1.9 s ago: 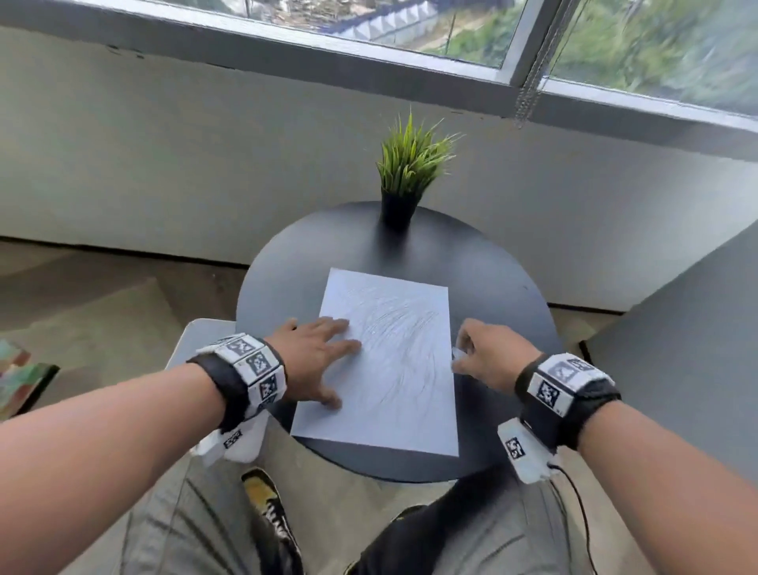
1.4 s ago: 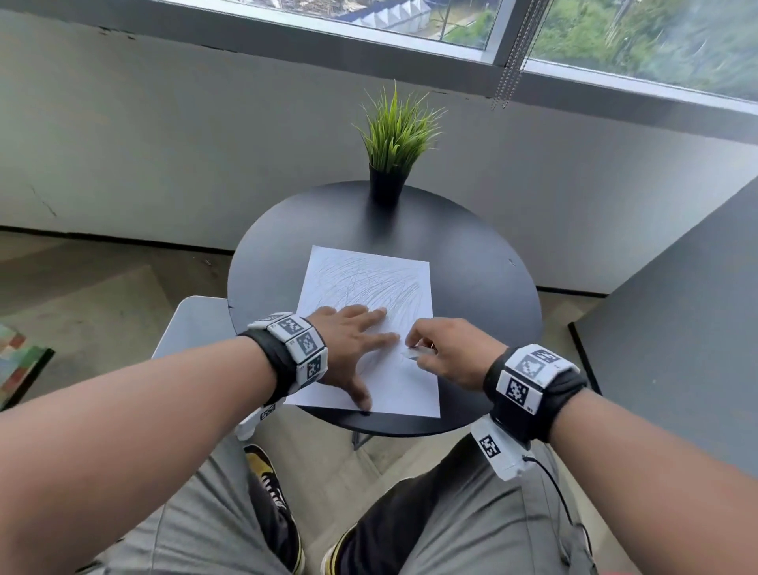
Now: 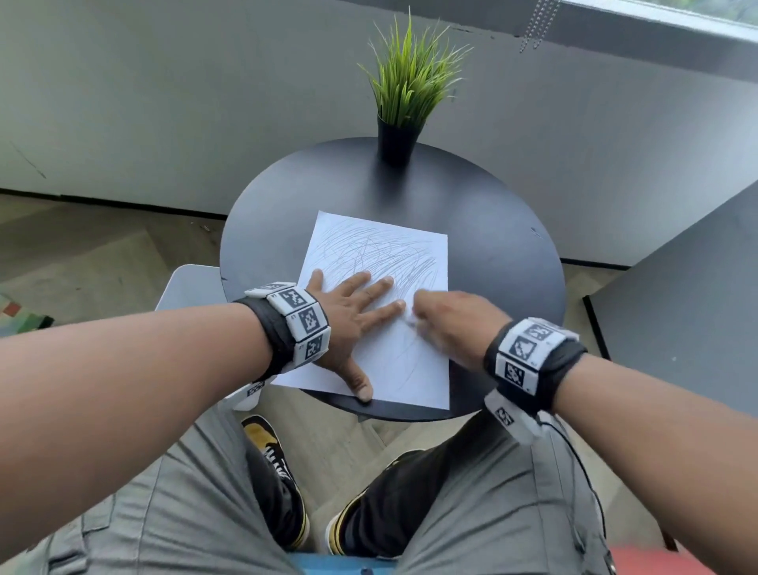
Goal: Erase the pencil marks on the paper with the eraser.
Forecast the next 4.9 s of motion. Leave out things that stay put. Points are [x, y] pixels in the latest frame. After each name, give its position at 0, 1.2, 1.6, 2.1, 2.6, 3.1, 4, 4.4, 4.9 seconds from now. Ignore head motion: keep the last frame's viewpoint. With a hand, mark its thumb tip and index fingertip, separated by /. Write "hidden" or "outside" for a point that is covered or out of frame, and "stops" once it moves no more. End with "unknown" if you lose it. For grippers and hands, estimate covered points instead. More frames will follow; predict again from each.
small white eraser: [412, 319] [418, 339] [423, 331] hidden hidden hidden [416, 367] [431, 354] [448, 339]
left hand: [372, 400]/[398, 297] [378, 401]/[406, 303] [376, 401]/[405, 303] [381, 400]/[405, 305] [374, 402]/[407, 308] [373, 402]/[408, 309] [384, 407]/[406, 308] [385, 407]/[407, 307] [392, 408]/[406, 318]
right hand: [412, 319]/[421, 312] [418, 339]/[433, 341] [426, 336]/[435, 335] [418, 379]/[408, 373] [425, 365]/[405, 350] [423, 351]/[425, 345] [416, 364]/[432, 362] [430, 380]/[429, 374] [449, 336]/[460, 338]

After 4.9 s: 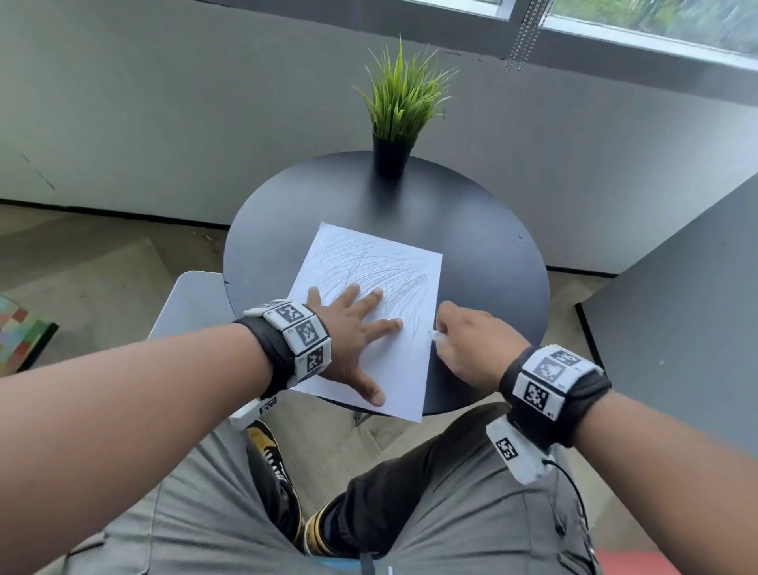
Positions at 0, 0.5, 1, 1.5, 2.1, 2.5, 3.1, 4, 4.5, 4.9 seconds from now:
white paper sheet with pencil scribbles: [367, 318] [361, 324] [361, 325] [362, 327] [361, 327] [362, 328] [363, 335] [364, 331] stops
small white eraser: [437, 337] [422, 335] [421, 331] [420, 328] [420, 322] hidden hidden hidden [409, 320] [417, 321]
left hand: [384, 401]/[398, 319] [390, 408]/[401, 310] [390, 410]/[398, 312] [391, 410]/[399, 312] [393, 411]/[398, 311] [393, 411]/[398, 311] [381, 403]/[391, 304] [373, 410]/[390, 304] [371, 411]/[391, 304] [374, 405]/[395, 302]
right hand: [438, 334]/[448, 336] [425, 338]/[433, 336] [413, 389]/[406, 381] [420, 324]/[426, 322] [426, 326]/[431, 324] [419, 358]/[414, 351] [409, 389]/[395, 380] [399, 363]/[384, 353] [425, 327]/[415, 317] [418, 318]/[431, 323]

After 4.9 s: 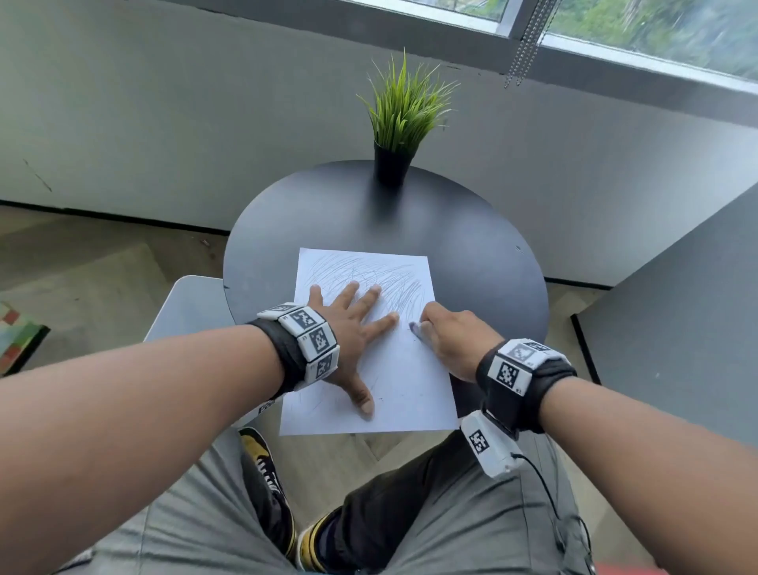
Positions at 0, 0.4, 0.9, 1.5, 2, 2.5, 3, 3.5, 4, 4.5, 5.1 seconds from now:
white paper sheet with pencil scribbles: [366, 336] [371, 329] [373, 323] [374, 324] [374, 322] [374, 324] [374, 324] [373, 324] [384, 322] stops
small white eraser: [417, 330] [416, 323] [384, 354] [383, 348] [395, 346] [375, 384] [430, 345] [375, 384] [371, 388] [391, 342] [378, 357]
left hand: [373, 414]/[394, 311] [367, 421]/[386, 319] [372, 413]/[388, 314] [372, 414]/[387, 313] [372, 413]/[389, 313] [371, 415]/[390, 314] [374, 415]/[395, 319] [374, 414]/[394, 320] [364, 414]/[379, 320] stops
right hand: [418, 326]/[431, 332] [411, 317]/[422, 320] [383, 354]/[393, 352] [386, 351]/[393, 346] [390, 343]/[401, 345] [376, 385]/[392, 385] [425, 338]/[436, 346] [373, 382]/[384, 380] [367, 386]/[369, 377] [390, 338]/[390, 335] [380, 355]/[378, 351]

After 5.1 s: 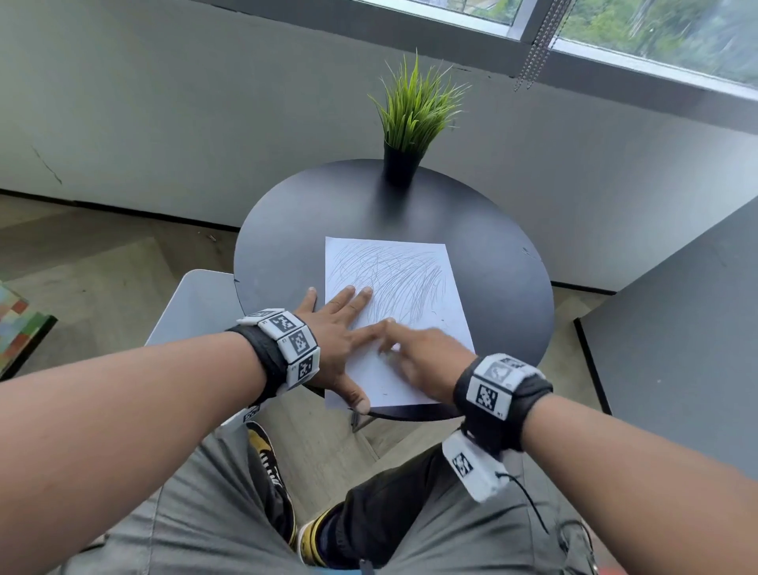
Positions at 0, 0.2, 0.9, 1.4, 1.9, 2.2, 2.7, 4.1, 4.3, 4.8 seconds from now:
white paper sheet with pencil scribbles: [394, 320] [396, 320] [395, 319] [397, 321] [394, 321] [394, 321] [394, 322] [411, 323] stops
small white eraser: [385, 353] [367, 381] [389, 354] [374, 393] [408, 349] [416, 351] [401, 370] [373, 370] [392, 341] [358, 388]
left hand: [368, 409]/[390, 315] [368, 409]/[390, 316] [370, 409]/[390, 315] [369, 411]/[392, 316] [370, 411]/[393, 316] [369, 411]/[395, 317] [371, 412]/[397, 316] [362, 409]/[372, 313] stops
right hand: [387, 351]/[385, 348] [368, 382]/[370, 378] [385, 351]/[394, 350] [379, 398]/[380, 394] [402, 347]/[412, 347] [411, 347]/[420, 351] [399, 366]/[408, 369] [374, 365]/[381, 364] [390, 336]/[397, 336] [359, 390]/[368, 383]

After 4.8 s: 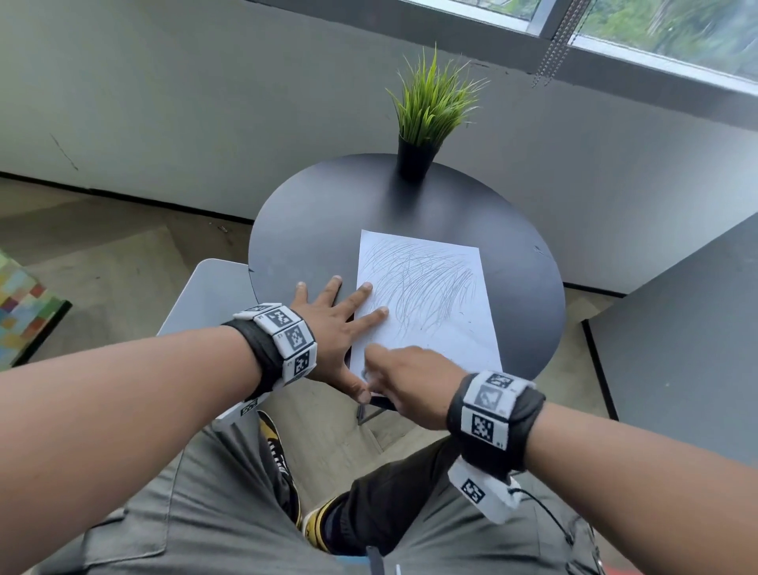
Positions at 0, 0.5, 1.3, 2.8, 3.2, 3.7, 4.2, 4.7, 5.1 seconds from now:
white paper sheet with pencil scribbles: [423, 315] [422, 313] [430, 312] [430, 314] [430, 316] [426, 328] stops
small white eraser: [370, 378] [395, 336] [377, 339] [393, 328] [401, 325] [373, 338] [380, 321] [386, 305] [386, 313]
left hand: [373, 399]/[385, 306] [374, 398]/[384, 305] [372, 388]/[380, 304] [371, 387]/[381, 304] [373, 386]/[381, 309] [371, 385]/[374, 295] [372, 387]/[373, 292] [372, 385]/[374, 292] [371, 388]/[379, 296]
right hand: [370, 380]/[379, 374] [395, 330]/[403, 331] [379, 339]/[382, 336] [390, 328]/[397, 327] [399, 322]/[411, 324] [369, 334]/[381, 333] [365, 338]/[369, 333] [389, 303]/[395, 300] [383, 333]/[378, 325]

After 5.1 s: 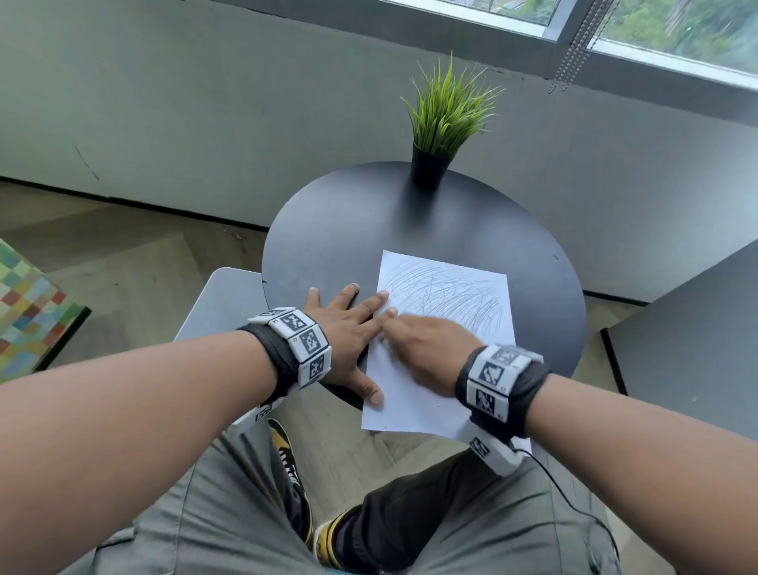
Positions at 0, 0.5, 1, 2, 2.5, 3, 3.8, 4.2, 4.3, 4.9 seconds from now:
white paper sheet with pencil scribbles: [447, 344] [445, 342] [444, 342] [441, 349] [434, 349] stops
small white eraser: [400, 326] [399, 337] [413, 335] [439, 331] [398, 373] [416, 322] [398, 343] [417, 330] [402, 356] [417, 336]
left hand: [385, 404]/[393, 308] [387, 402]/[394, 306] [385, 404]/[398, 311] [401, 394]/[394, 321] [399, 398]/[404, 304] [399, 397]/[403, 305] [394, 399]/[405, 307] stops
right hand: [397, 347]/[392, 338] [398, 336]/[410, 334] [400, 360]/[396, 353] [444, 323]/[448, 330] [396, 368]/[400, 365] [413, 323]/[426, 321] [400, 345]/[405, 338] [416, 328]/[427, 327] [402, 355]/[414, 352] [411, 335]/[422, 330]

